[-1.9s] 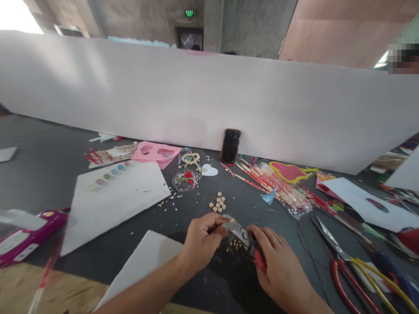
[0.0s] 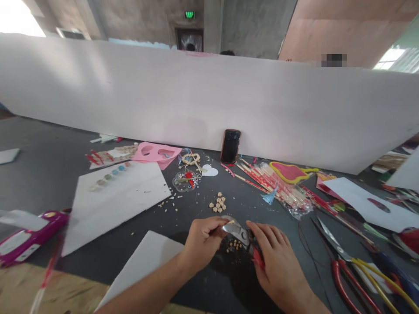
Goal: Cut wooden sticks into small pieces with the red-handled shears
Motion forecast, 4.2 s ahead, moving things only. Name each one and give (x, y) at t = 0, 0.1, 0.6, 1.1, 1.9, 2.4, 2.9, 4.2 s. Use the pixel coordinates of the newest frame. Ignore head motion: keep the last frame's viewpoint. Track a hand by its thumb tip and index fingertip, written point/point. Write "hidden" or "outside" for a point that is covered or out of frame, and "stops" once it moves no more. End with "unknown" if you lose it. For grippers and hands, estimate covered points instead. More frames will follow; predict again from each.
red-handled shears: (250, 242) (250, 243) (249, 241) (250, 243) (273, 215) (281, 213) (288, 225) (288, 225)
thin wooden stick: (221, 227) (221, 227) (218, 225) (220, 225) (225, 224) (223, 221) (219, 215) (218, 217)
left hand: (225, 228)/(237, 231) (225, 228)/(237, 231) (226, 224)/(232, 229) (225, 226)/(232, 231) (227, 223)/(229, 227) (224, 221)/(227, 224) (221, 215)/(223, 216) (221, 217)/(225, 217)
right hand: (262, 253)/(247, 223) (261, 254)/(246, 224) (260, 251)/(247, 226) (259, 254)/(246, 223) (270, 222)/(275, 209) (285, 215)/(281, 206) (258, 188)/(259, 182) (244, 241)/(238, 245)

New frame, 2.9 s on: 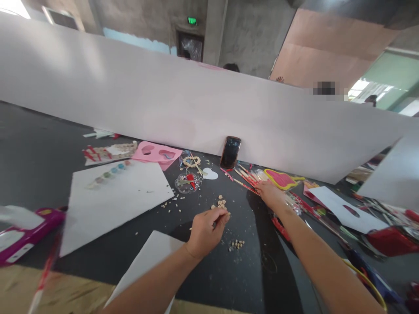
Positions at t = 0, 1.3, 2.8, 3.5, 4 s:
right hand: (255, 192)/(255, 187) (245, 240)/(239, 244) (243, 238)/(238, 241) (245, 238)/(243, 236) (220, 234)/(221, 233)

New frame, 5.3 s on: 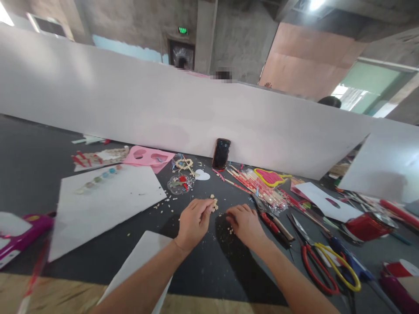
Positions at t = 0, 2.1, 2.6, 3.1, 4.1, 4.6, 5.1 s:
red-handled shears: (269, 219) (269, 219) (269, 219) (270, 212) (250, 224) (242, 226) (242, 227)
thin wooden stick: (210, 205) (214, 214) (215, 216) (217, 212) (219, 206) stops
left hand: (211, 207)/(217, 203) (216, 213)/(221, 212) (216, 214)/(223, 213) (218, 214)/(225, 207) (217, 211)/(225, 205) (219, 211)/(226, 208) (219, 211)/(226, 210)

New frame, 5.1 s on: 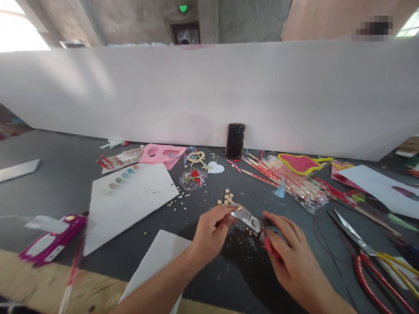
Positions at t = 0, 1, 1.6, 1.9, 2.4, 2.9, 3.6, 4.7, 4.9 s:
red-handled shears: (263, 232) (263, 239) (263, 240) (262, 238) (263, 240) (262, 240) (263, 241) stops
thin wooden stick: (233, 211) (235, 214) (235, 214) (235, 215) (236, 216) (235, 216) (235, 217) stops
left hand: (232, 214)/(240, 212) (234, 216)/(243, 218) (236, 218)/(243, 220) (235, 217)/(244, 223) (237, 218)/(245, 232) (235, 218)/(242, 219) (236, 220)/(246, 227) (235, 220)/(244, 226) (234, 221)/(242, 223)
right hand: (275, 245)/(260, 233) (271, 247)/(260, 220) (274, 248)/(260, 222) (274, 247)/(259, 217) (273, 251)/(258, 223) (274, 249)/(259, 220) (273, 251)/(258, 223) stops

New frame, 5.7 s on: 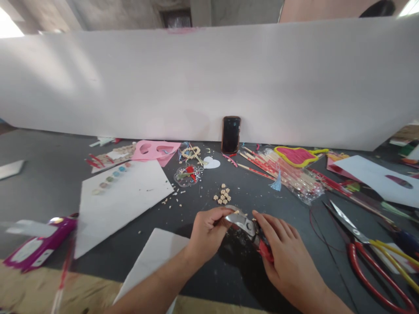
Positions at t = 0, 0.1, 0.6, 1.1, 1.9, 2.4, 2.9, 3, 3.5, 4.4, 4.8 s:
red-handled shears: (257, 236) (257, 236) (257, 237) (257, 236) (269, 214) (284, 204) (274, 207) (274, 207) (274, 207) (274, 207) (286, 207)
thin wooden stick: (229, 215) (229, 215) (229, 214) (229, 214) (231, 215) (229, 212) (226, 222) (224, 221) (223, 208) (227, 211) (230, 211)
left hand: (230, 217)/(241, 225) (230, 219)/(241, 226) (231, 217)/(239, 218) (227, 220)/(238, 220) (233, 215)/(237, 218) (231, 213)/(234, 214) (239, 227)/(244, 230) (240, 227)/(244, 229) (231, 208)/(236, 206) (230, 212)/(237, 209) (231, 215)/(239, 211)
right hand: (268, 245)/(253, 214) (268, 245)/(253, 214) (270, 246)/(254, 219) (270, 245)/(253, 214) (275, 223)/(271, 204) (285, 205)/(287, 195) (249, 164)/(252, 160) (247, 162)/(250, 159) (247, 188)/(246, 191) (273, 214)/(267, 213) (291, 210)/(291, 209)

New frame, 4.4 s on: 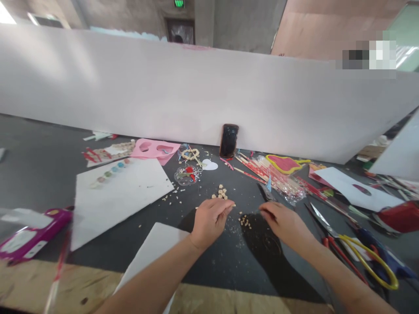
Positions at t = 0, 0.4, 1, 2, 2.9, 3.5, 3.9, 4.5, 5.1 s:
red-handled shears: (271, 200) (275, 203) hidden (258, 221) (254, 220) (255, 220) (253, 220) (253, 220) (255, 225)
right hand: (264, 210)/(259, 211) (279, 208)/(279, 208) unknown

